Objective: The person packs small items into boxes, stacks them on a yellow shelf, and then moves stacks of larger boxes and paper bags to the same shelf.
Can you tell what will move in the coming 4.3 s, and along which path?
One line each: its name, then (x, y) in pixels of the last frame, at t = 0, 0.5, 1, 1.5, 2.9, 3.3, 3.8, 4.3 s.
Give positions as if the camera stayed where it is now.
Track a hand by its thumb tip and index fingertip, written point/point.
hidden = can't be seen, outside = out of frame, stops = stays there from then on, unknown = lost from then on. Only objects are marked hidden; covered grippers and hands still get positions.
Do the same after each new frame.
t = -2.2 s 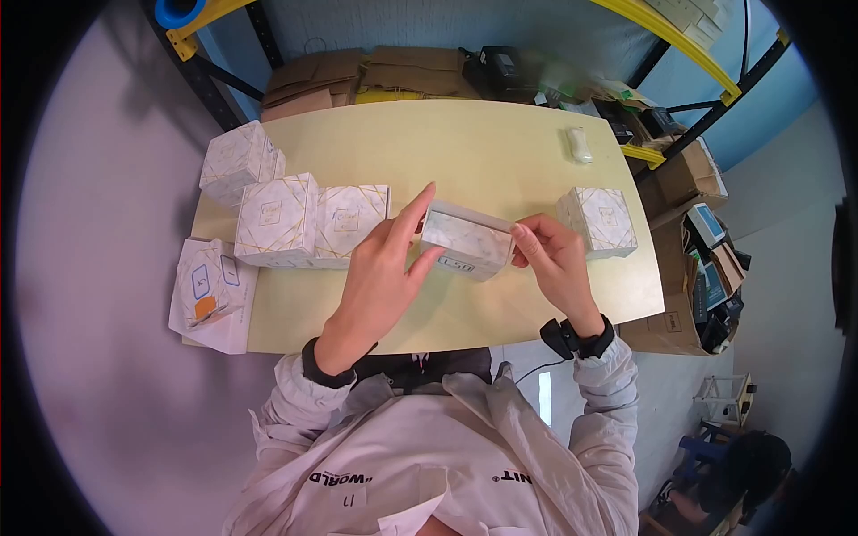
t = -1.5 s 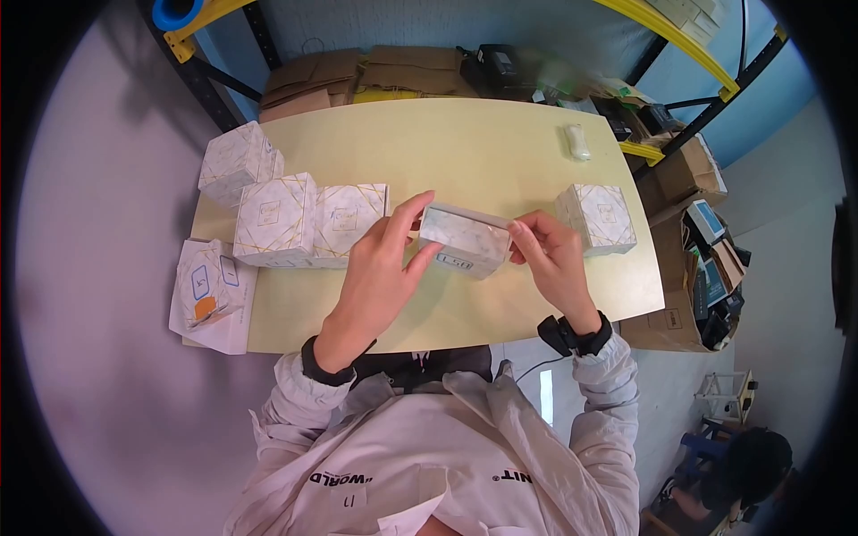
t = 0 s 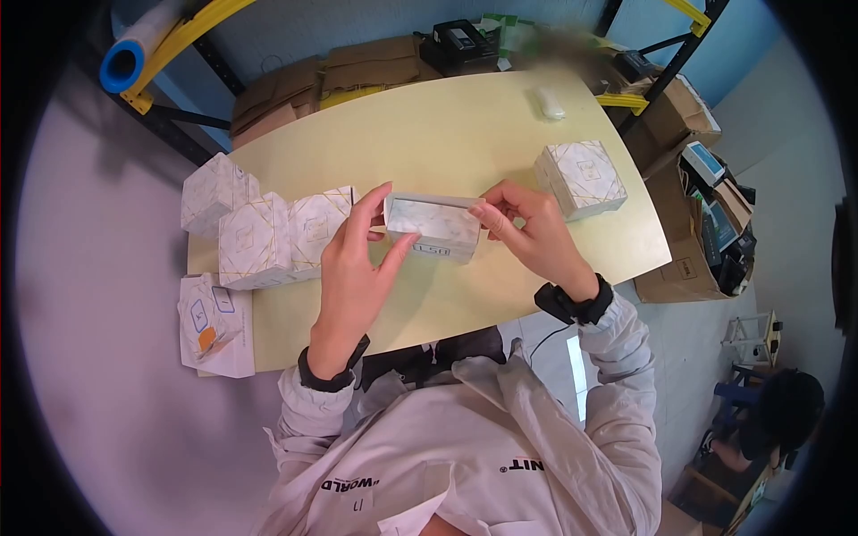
left hand: (409, 237)/(387, 186) (424, 231)/(388, 188) (420, 225)/(381, 190) (453, 269)/(462, 244) (400, 226)/(378, 194) (394, 226)/(379, 194) (384, 216)/(377, 193) (382, 223)/(375, 197)

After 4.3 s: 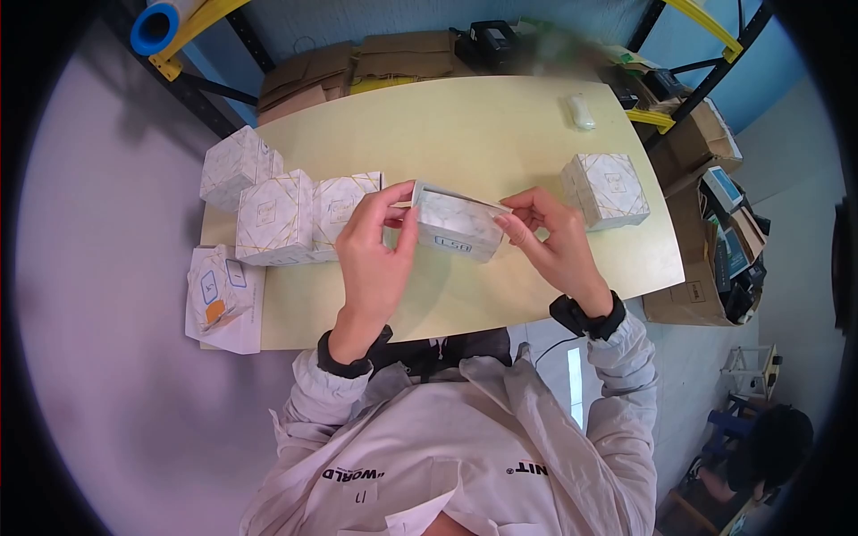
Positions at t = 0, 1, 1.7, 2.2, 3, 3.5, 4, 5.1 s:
white marble-patterned box with gold lines: (459, 221) (460, 229) (514, 216) (528, 206) (568, 189) (576, 194) stops
white marble-patterned box with gold lines: (235, 162) (235, 162) (235, 162) (235, 162) (235, 162) (235, 162) (235, 163) (454, 169)
left hand: (412, 211)/(409, 184) (418, 244)/(425, 221) (485, 266)/(492, 236) (499, 267)/(503, 225) (545, 271)/(553, 234) (303, 182)/(276, 136) (243, 167)/(206, 163) (442, 232)/(392, 121)
right hand: (498, 220)/(509, 211) (482, 255)/(496, 223) (544, 259)/(547, 232) (569, 253)/(568, 223) (561, 236)/(567, 226) (488, 231)/(499, 220) (470, 262)/(478, 254) (511, 235)/(525, 187)

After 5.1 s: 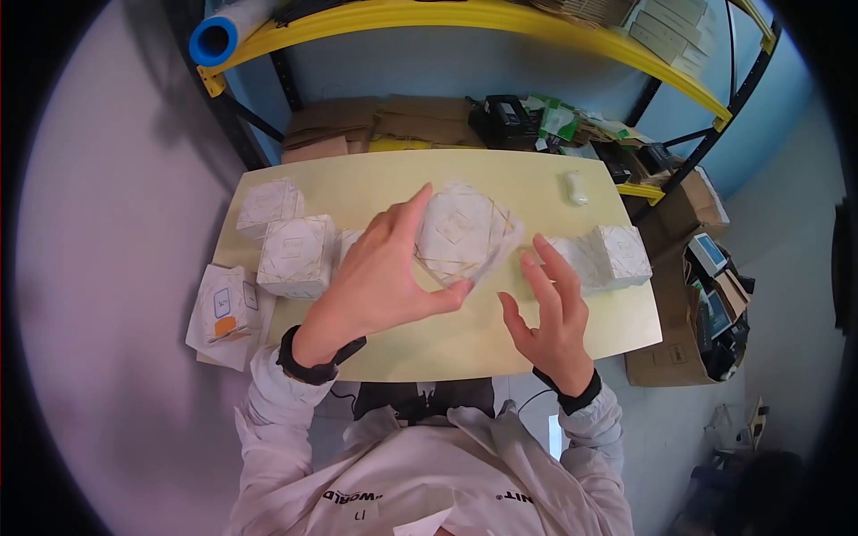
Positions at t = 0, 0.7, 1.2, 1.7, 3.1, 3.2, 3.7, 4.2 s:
white marble-patterned box with gold lines: (464, 234) (486, 286) (482, 293) (474, 297) (481, 303) (480, 302) (477, 292) (464, 287)
left hand: (453, 285)/(422, 189) (471, 332)/(469, 254) (461, 332)/(478, 285) (448, 337)/(460, 287) (441, 328)/(463, 298) (441, 327)/(462, 300) (439, 307)/(455, 290) (438, 257)/(442, 247)
right hand: (507, 293)/(522, 254) (512, 316)/(510, 284) (498, 325)/(493, 300) (492, 332)/(479, 305) (514, 326)/(512, 290) (512, 329)/(511, 291) (496, 326)/(514, 269) (550, 251)/(551, 246)

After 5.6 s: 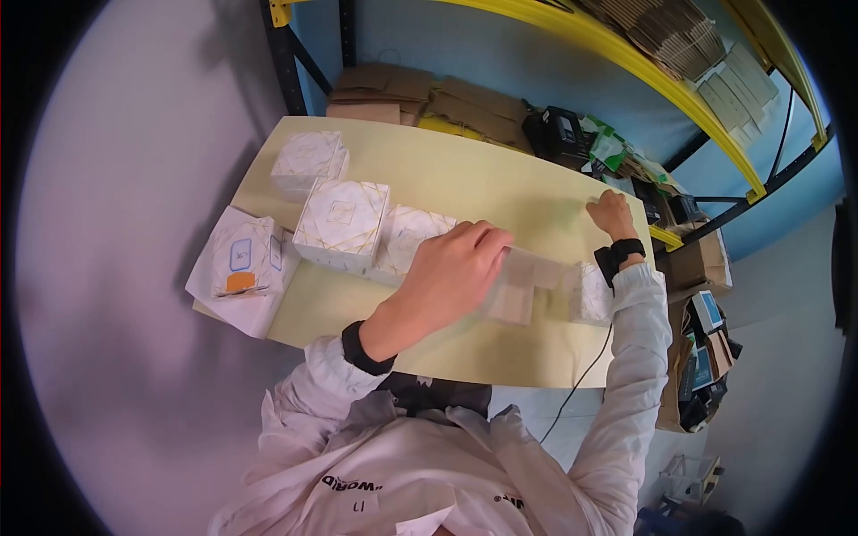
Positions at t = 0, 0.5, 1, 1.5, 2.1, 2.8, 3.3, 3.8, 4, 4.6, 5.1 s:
white marble-patterned box with gold lines: (512, 285) (509, 289) (515, 283) (527, 275) (531, 279) (525, 286) (513, 289) (508, 289) (508, 288) (524, 297) (530, 307)
small white wrapped item: hidden (631, 224) (558, 314) (500, 281) (495, 274) hidden hidden hidden hidden hidden hidden
left hand: (497, 254)/(505, 244) (499, 251)/(503, 242) (498, 248)/(501, 236) (499, 253)/(498, 244) (502, 262)/(504, 252) (500, 286)/(503, 273) (487, 334)/(496, 309) (482, 350)/(490, 303) (482, 349)/(487, 300) (487, 322)/(501, 287) (505, 311)/(507, 271)
right hand: (591, 205)/(602, 205) (631, 236)/(640, 223) (556, 328)/(564, 302) (498, 295)/(515, 281) (494, 291)/(512, 277) (553, 296)/(569, 290) (544, 327)/(556, 285) (530, 335)/(533, 302) (528, 336)/(534, 305) (542, 320)/(556, 304) (559, 303)/(564, 299)

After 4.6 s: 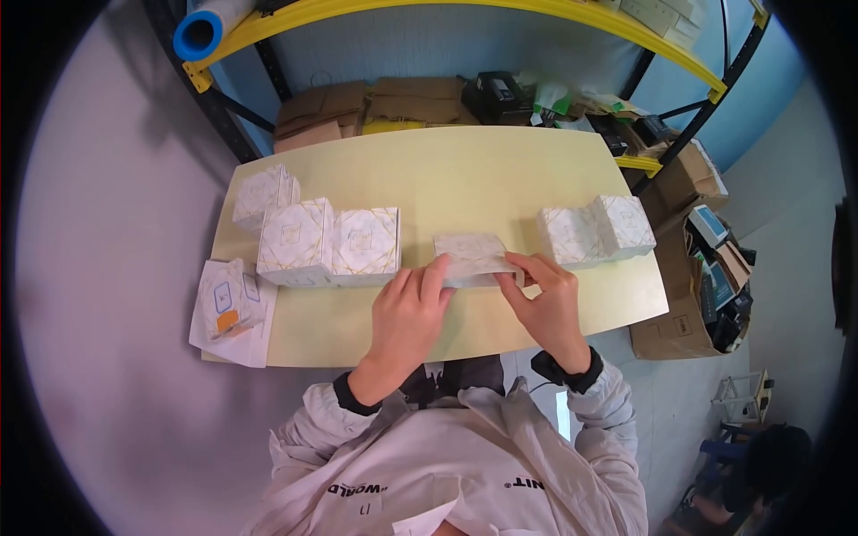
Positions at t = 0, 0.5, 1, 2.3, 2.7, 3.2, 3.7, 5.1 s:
white marble-patterned box with gold lines: (473, 260) (481, 268) (482, 259) (482, 262) (482, 261) (479, 264) (479, 272) (583, 229)
left hand: (447, 294)/(444, 256) (456, 279)/(445, 239) (456, 271)/(446, 228) (456, 269)/(453, 222) (457, 268)/(453, 223) (453, 267)/(449, 246) (455, 282)/(456, 246) (574, 281)/(565, 227)
right hand: (499, 277)/(509, 257) (510, 255)/(517, 250) (519, 249)/(518, 247) (518, 246)/(512, 247) (518, 243)/(512, 246) (512, 269)/(514, 248) (508, 297)/(510, 260) (603, 266)/(610, 246)

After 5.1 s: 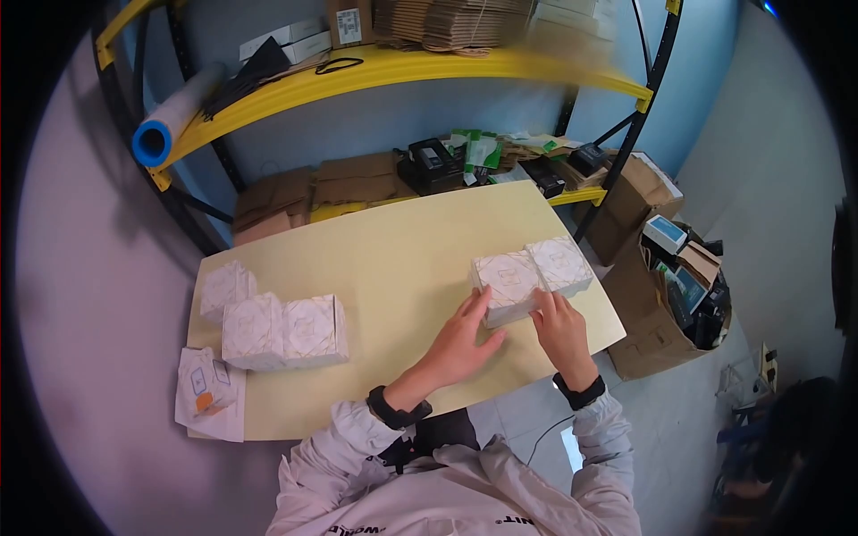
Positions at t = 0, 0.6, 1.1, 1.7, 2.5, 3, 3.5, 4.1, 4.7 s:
left hand: (502, 335)/(486, 286) (498, 354)/(485, 300) (464, 408)/(464, 374) (410, 382)/(404, 365) (412, 353)/(402, 360) (423, 358)/(410, 370) (437, 357)/(415, 369) (436, 340)/(418, 349) (512, 130)/(507, 156)
right hand: (535, 313)/(537, 293) (531, 309)/(535, 292) (528, 311)/(535, 294) (528, 310)/(538, 293) (529, 312)/(539, 285) (551, 279)/(558, 269) (614, 172)/(616, 182) (582, 125)/(586, 134) (643, 122)/(646, 132)

